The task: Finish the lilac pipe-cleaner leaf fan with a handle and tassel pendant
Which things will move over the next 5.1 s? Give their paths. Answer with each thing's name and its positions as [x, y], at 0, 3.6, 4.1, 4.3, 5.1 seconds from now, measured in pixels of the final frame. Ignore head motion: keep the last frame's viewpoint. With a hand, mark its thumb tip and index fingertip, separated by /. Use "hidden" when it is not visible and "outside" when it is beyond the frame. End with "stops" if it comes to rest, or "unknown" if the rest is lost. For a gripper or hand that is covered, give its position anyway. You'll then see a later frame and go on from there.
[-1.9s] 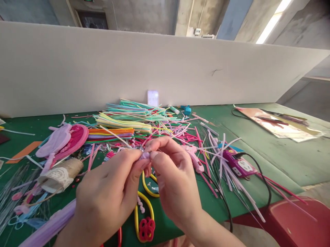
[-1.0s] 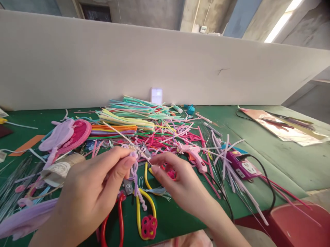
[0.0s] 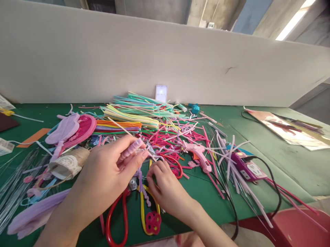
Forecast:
large lilac pipe-cleaner leaf fan: [37, 211] [56, 197] [52, 213] [49, 216] [55, 208]
light blue tassel pendant: hidden [178, 181] [182, 180] [180, 178] [181, 173]
left hand: [147, 154]/[141, 153] [152, 173]/[144, 182] [159, 177]/[144, 195] [152, 170]/[140, 187] [161, 167]/[151, 183]
right hand: [150, 176]/[148, 180] [156, 175]/[159, 183] [162, 178]/[164, 186] [165, 176]/[168, 183] [156, 180]/[163, 179]

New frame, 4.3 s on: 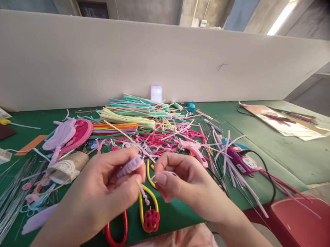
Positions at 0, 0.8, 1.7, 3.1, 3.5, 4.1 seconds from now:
large lilac pipe-cleaner leaf fan: [41, 218] [48, 211] [52, 222] [50, 203] [53, 196] [59, 184]
light blue tassel pendant: [168, 175] [170, 170] [161, 169] [173, 165] [156, 157] [166, 188]
left hand: [142, 170]/[132, 186] [152, 166]/[143, 182] [147, 157]/[138, 176] [156, 159]/[149, 169] unknown
right hand: [152, 174]/[158, 181] [146, 179]/[155, 177] [144, 171]/[148, 170] [157, 166]/[155, 164] [160, 164]/[153, 162] [158, 156]/[161, 159]

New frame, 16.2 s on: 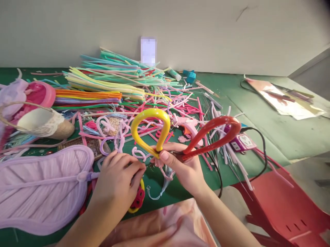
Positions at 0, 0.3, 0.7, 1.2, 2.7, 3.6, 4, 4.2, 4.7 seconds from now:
large lilac pipe-cleaner leaf fan: [45, 188] [48, 173] [59, 160] [59, 159] [59, 160] [59, 160] [59, 161] [59, 161] [57, 163]
scissors with yellow and red handles: [170, 148] [180, 143] [176, 147] [171, 147] [172, 149] [175, 149] [170, 150] [167, 152] [162, 153]
left hand: [141, 166]/[144, 169] [142, 158]/[144, 160] [147, 164]/[145, 169] [147, 164]/[147, 168] [148, 164]/[147, 168] [147, 165]/[147, 169] [146, 164]/[148, 167] stops
right hand: [159, 155]/[157, 151] [170, 149]/[168, 145] [165, 153]/[166, 149] [161, 152]/[159, 151] [163, 156]/[160, 153] [165, 155]/[165, 151] [161, 156]/[158, 155] [155, 157]/[151, 158] [150, 161]/[146, 164]

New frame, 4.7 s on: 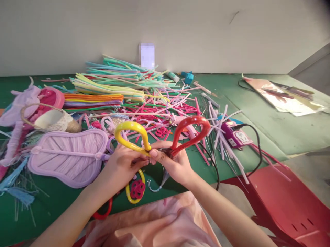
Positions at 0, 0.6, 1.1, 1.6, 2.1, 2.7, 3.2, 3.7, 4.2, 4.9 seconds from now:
large lilac pipe-cleaner leaf fan: [69, 157] [60, 160] [59, 163] [35, 182] outside hidden hidden hidden hidden [13, 197]
light blue tassel pendant: [166, 177] [166, 177] [166, 177] [166, 177] [166, 177] [166, 177] [166, 177] [166, 177] [158, 185] [169, 179]
scissors with yellow and red handles: [159, 146] [156, 141] [164, 144] [199, 119] [166, 111] [98, 137] stops
left hand: [145, 158]/[148, 162] [139, 159]/[141, 162] [137, 157]/[141, 158] [137, 160]/[140, 161] [124, 156]/[126, 159] [98, 162]/[102, 166] [111, 164]/[115, 165] [113, 170]/[118, 164] [110, 161]/[114, 162] [139, 154]/[135, 156]
right hand: [149, 153]/[145, 156] [145, 145]/[143, 146] [147, 151]/[143, 154] [191, 105]/[192, 128] [155, 121]/[153, 126] [123, 131]/[120, 141] [133, 141]/[133, 148] [133, 155]/[129, 157] [151, 190]/[151, 184] [147, 149]/[149, 157]

